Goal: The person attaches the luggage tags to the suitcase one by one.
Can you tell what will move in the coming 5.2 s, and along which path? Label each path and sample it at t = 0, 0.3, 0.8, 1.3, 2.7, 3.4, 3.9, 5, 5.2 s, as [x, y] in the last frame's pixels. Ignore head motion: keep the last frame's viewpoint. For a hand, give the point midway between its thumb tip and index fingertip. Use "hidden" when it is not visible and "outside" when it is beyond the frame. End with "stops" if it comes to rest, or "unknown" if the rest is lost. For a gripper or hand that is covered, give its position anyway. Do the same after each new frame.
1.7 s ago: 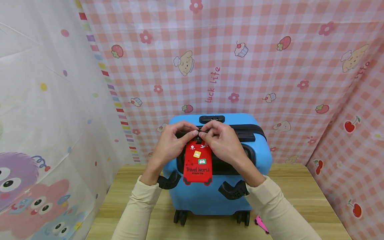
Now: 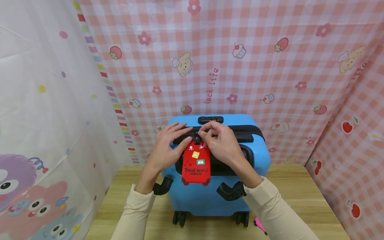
right hand: [198, 131] [198, 130] [202, 132] [231, 138] [280, 169] [274, 190] [270, 199] [265, 203] [265, 203]

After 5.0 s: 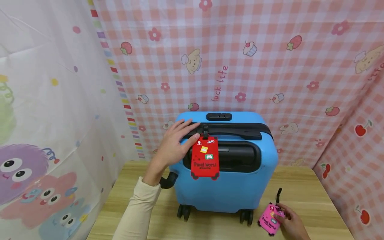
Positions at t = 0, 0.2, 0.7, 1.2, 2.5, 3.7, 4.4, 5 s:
pink luggage tag: [271, 219] [271, 220] [271, 220] [273, 220] [275, 211] [286, 193] [296, 181] [302, 173]
right hand: [270, 204] [269, 204] [268, 203] [273, 204] [275, 192] [284, 175] [294, 162] [297, 152]

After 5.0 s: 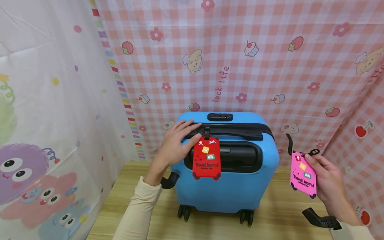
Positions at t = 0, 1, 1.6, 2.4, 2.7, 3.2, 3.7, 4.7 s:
pink luggage tag: [304, 174] [292, 168] [277, 178] [266, 183] [259, 177] [250, 171] [240, 166] [236, 161]
right hand: [298, 153] [287, 144] [270, 150] [257, 155] [251, 151] [243, 146] [235, 141] [233, 136]

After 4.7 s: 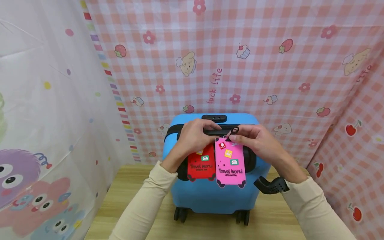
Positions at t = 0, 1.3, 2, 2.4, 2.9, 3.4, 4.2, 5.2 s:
left hand: [218, 133] [218, 127] [214, 125] [213, 121] [214, 122] [213, 120] [215, 125] [217, 127]
right hand: [226, 138] [226, 138] [223, 138] [224, 137] [223, 137] [221, 132] stops

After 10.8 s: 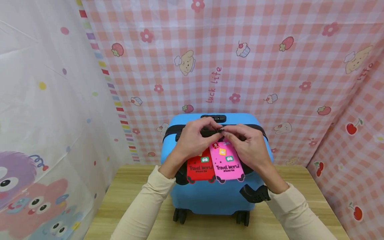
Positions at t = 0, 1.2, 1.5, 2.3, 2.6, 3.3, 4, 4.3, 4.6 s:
right hand: [220, 131] [224, 131] [225, 131] [222, 133] [222, 131] [224, 124] [224, 126] stops

